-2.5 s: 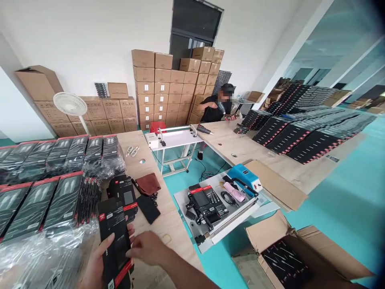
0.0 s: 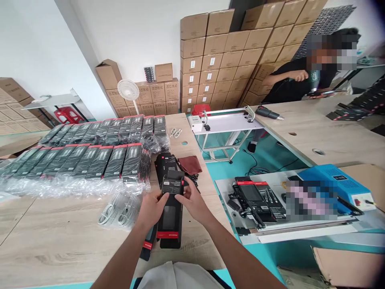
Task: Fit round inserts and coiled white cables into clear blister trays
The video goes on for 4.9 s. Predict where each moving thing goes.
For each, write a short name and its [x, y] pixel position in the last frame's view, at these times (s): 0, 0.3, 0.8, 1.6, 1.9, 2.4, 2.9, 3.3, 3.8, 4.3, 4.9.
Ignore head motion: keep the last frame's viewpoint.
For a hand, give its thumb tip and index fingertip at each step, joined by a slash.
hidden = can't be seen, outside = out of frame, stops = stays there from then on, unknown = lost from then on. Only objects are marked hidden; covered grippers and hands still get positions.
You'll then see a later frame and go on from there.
black and red windowed packaging box: [171, 210] [171, 213] [162, 230] [165, 228] [163, 228] [163, 230] [161, 217] [149, 219] [151, 215] [148, 212] [148, 212]
black and red windowed packaging box: [169, 164] [169, 164] [169, 164] [169, 164] [169, 164] [169, 164] [169, 164] [167, 165] [175, 169] [169, 174] [172, 172]
left hand: [168, 192]/[166, 198] [168, 190]/[161, 175] [166, 193]/[168, 185] [173, 200]/[174, 183] [171, 197]/[174, 186] [170, 199]/[173, 190] [165, 213]/[162, 194] [151, 229]/[141, 210] [157, 226]/[147, 204] [175, 200]/[175, 196] [177, 202]/[177, 197]
right hand: [176, 195]/[179, 179] [177, 193]/[179, 173] [181, 178]/[178, 175] [178, 186]/[177, 190] [180, 190]/[173, 187] [181, 189]/[174, 190] [171, 199]/[168, 190] [173, 180]/[176, 177] [182, 174]/[183, 177] [193, 186]/[192, 189] [200, 189]/[196, 189]

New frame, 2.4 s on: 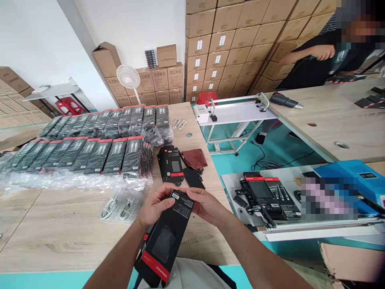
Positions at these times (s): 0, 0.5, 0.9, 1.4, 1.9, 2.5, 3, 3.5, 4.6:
black and red windowed packaging box: [166, 237] [163, 216] [152, 214] [154, 211] [151, 210] stops
black and red windowed packaging box: [173, 165] [173, 165] [170, 160] [179, 163] [173, 169] [177, 166] [175, 171] [169, 173] [167, 198]
left hand: [173, 199]/[177, 189] [168, 210]/[165, 191] [154, 223]/[144, 204] [161, 221]/[149, 199] [179, 197]/[179, 192] [181, 198]/[181, 193] [181, 196]/[180, 195] [179, 195]/[181, 198] [172, 204]/[174, 199]
right hand: [186, 188]/[178, 188] [174, 196]/[171, 186] [176, 175]/[180, 172] [186, 168]/[187, 172] [198, 181]/[197, 184] [206, 184]/[201, 183] [210, 190]/[207, 190] [186, 199]/[185, 201] [180, 197]/[181, 201]

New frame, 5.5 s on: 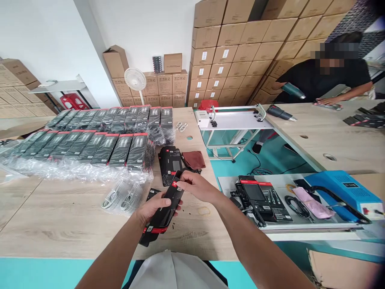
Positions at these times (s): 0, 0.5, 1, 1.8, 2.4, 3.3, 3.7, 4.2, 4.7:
black and red windowed packaging box: [165, 207] [174, 205] [174, 189] [171, 210] [162, 224] [165, 217] [168, 212] [150, 203] [150, 202]
left hand: [171, 201]/[179, 195] [165, 183]/[188, 200] [166, 175]/[170, 180] [167, 177]/[168, 171] [169, 188]/[173, 183] [171, 185]/[174, 180] [171, 182]/[173, 177] [153, 216]/[144, 196] [154, 215]/[147, 195]
right hand: [176, 182]/[183, 188] [185, 188]/[176, 193] [175, 193]/[168, 191] [178, 186]/[177, 171] [182, 177]/[182, 182] [183, 182]/[175, 182] [182, 189]/[177, 178] [162, 200]/[165, 194] [163, 196]/[162, 196]

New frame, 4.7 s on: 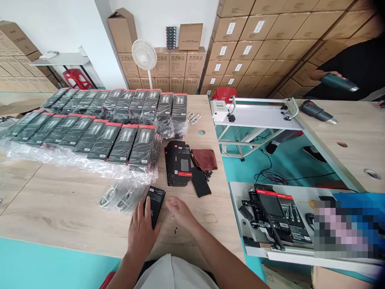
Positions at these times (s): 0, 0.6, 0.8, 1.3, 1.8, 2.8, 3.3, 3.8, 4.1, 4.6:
black and red windowed packaging box: [182, 161] [194, 163] [187, 174] [190, 179] [181, 171] [178, 171] [182, 188] [177, 211] [183, 220] [185, 229]
left hand: [156, 218]/[149, 197] [180, 194]/[179, 190] [191, 191]/[190, 187] [192, 204]/[193, 199] [189, 202]/[188, 197] [184, 196]/[185, 203] [190, 210]/[188, 206] unknown
right hand: [167, 200]/[166, 198] [198, 169]/[199, 175] [198, 180]/[198, 187] [215, 177]/[210, 175] [218, 192]/[213, 188] [184, 199]/[179, 195] [189, 210]/[197, 204] [189, 223]/[190, 227] [199, 200]/[197, 180] [201, 196]/[204, 199]

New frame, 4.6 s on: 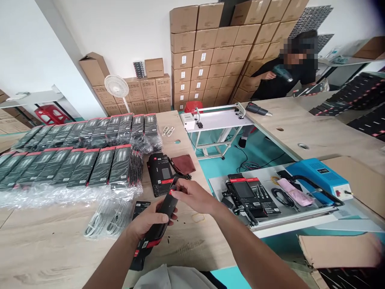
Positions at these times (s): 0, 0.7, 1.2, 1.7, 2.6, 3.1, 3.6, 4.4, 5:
black and red windowed packaging box: [160, 220] [175, 213] [159, 218] [154, 269] [222, 279] [228, 243] [210, 208] [163, 246] [178, 224]
left hand: [168, 218]/[176, 203] [171, 206]/[174, 216] [152, 201]/[156, 204] [148, 229]/[152, 204] [223, 232]/[223, 217] [227, 214]/[222, 190] [206, 197]/[203, 180] [145, 235]/[136, 226] [169, 207]/[164, 200]
right hand: [173, 191]/[177, 194] [181, 188]/[175, 188] [163, 231]/[159, 224] [162, 255]/[177, 207] [230, 202]/[227, 210] [238, 202]/[237, 205] [226, 212]/[215, 189] [178, 180]/[181, 183] [196, 185]/[194, 183]

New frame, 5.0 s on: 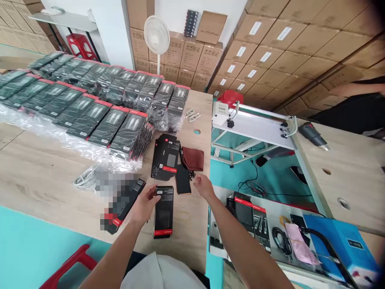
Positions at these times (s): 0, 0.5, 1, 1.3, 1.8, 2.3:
black and red windowed packaging box: [164, 211] [165, 205] [131, 188] [123, 197] stops
left hand: [162, 193]/[160, 183] [172, 217]/[160, 195] [126, 205]/[124, 181] [154, 213]/[155, 198] [155, 195]/[154, 187] [162, 171]/[160, 170]
right hand: [197, 183]/[196, 179] [191, 180]/[190, 176] [193, 181]/[191, 182] [194, 183]/[192, 183] [174, 205]/[172, 206] [180, 164]/[181, 168]

